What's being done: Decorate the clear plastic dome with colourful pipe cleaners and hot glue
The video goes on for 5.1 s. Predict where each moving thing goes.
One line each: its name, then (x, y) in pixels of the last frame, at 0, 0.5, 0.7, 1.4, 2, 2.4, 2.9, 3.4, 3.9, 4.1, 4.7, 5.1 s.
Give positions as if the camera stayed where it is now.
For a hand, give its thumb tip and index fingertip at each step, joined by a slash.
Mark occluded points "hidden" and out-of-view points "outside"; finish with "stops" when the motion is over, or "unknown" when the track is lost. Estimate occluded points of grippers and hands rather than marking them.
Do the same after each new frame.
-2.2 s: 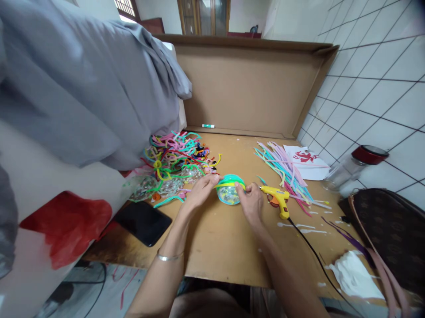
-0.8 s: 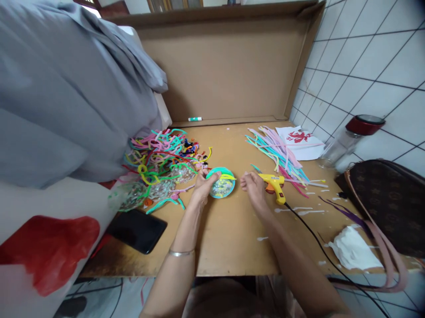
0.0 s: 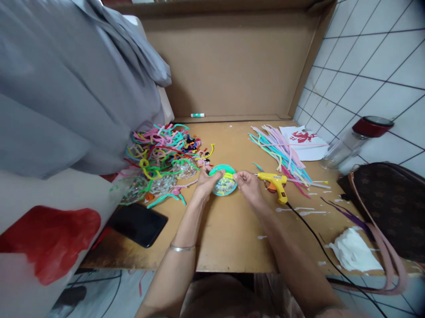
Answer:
yellow pipe cleaner: (226, 175) (226, 174) (226, 173) (226, 173) (225, 173) (226, 173) (226, 173) (226, 173) (222, 174) (224, 173) (216, 174) (215, 174)
left hand: (224, 171)/(210, 172) (221, 170)/(209, 172) (221, 170)/(209, 172) (221, 169)/(210, 171) (222, 169)/(209, 171) (222, 169)/(210, 172) (223, 170)/(211, 171) (225, 171)/(211, 171) (218, 164)/(212, 172) (222, 169)/(213, 172) (225, 175)/(215, 171) (227, 172)/(214, 171)
right hand: (233, 174)/(238, 182) (238, 177)/(238, 176) (236, 177)/(236, 177) (239, 176)/(236, 177) (237, 177)/(233, 180) (238, 176)/(235, 181) (238, 175)/(232, 172) (227, 173)/(227, 175) stops

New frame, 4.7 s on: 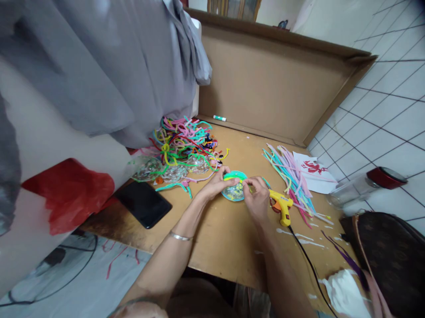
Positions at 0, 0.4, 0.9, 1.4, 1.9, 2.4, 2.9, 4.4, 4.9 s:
yellow pipe cleaner: (230, 178) (230, 178) (241, 181) (240, 179) (239, 180) (239, 177) stops
left hand: (241, 182)/(229, 175) (244, 180)/(229, 175) (238, 176)/(225, 174) (237, 175)/(224, 174) stops
right hand: (246, 183)/(243, 185) (245, 183)/(242, 185) (253, 183)/(250, 181) (250, 185)/(246, 187) (248, 185)/(245, 188) (248, 189)/(242, 187) (250, 190)/(243, 185) (245, 192)/(239, 186) (244, 188)/(239, 187)

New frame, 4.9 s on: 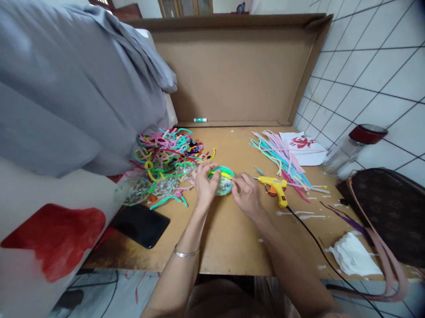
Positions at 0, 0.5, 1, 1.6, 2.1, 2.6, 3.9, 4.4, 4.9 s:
left hand: (219, 172)/(219, 168) (221, 173)/(220, 171) (220, 173)/(222, 172) (218, 174)/(222, 176) (218, 175)/(224, 178) (218, 175)/(225, 176) (229, 189)/(228, 176) stops

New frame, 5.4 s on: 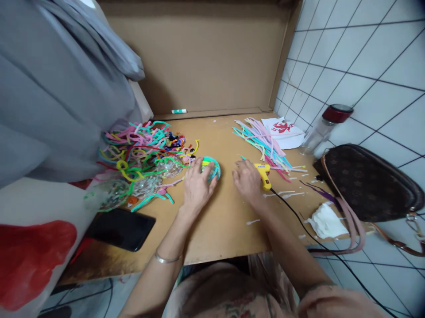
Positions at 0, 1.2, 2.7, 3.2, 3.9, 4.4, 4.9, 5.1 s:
yellow hot glue gun: (263, 171) (245, 153) (237, 156) (237, 156) (240, 155) (258, 160) (257, 164) (246, 163)
right hand: (235, 169)/(235, 167) (240, 161)/(249, 157) (237, 164)/(242, 160) (237, 164)/(242, 159) (237, 163)/(244, 160) (254, 164)/(264, 164) (253, 168)/(264, 168) (247, 162)/(248, 160)

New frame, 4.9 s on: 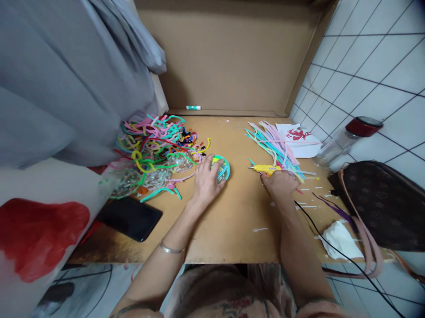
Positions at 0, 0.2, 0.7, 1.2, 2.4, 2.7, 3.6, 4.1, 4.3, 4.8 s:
yellow hot glue gun: (269, 170) (259, 168) (272, 172) stops
right hand: (264, 173)/(275, 175) (259, 167)/(260, 165) (230, 165)/(226, 166) (229, 165)/(225, 167) (230, 167)/(227, 170) (230, 167)/(227, 170) (230, 167)/(225, 170) (231, 171)/(223, 168) stops

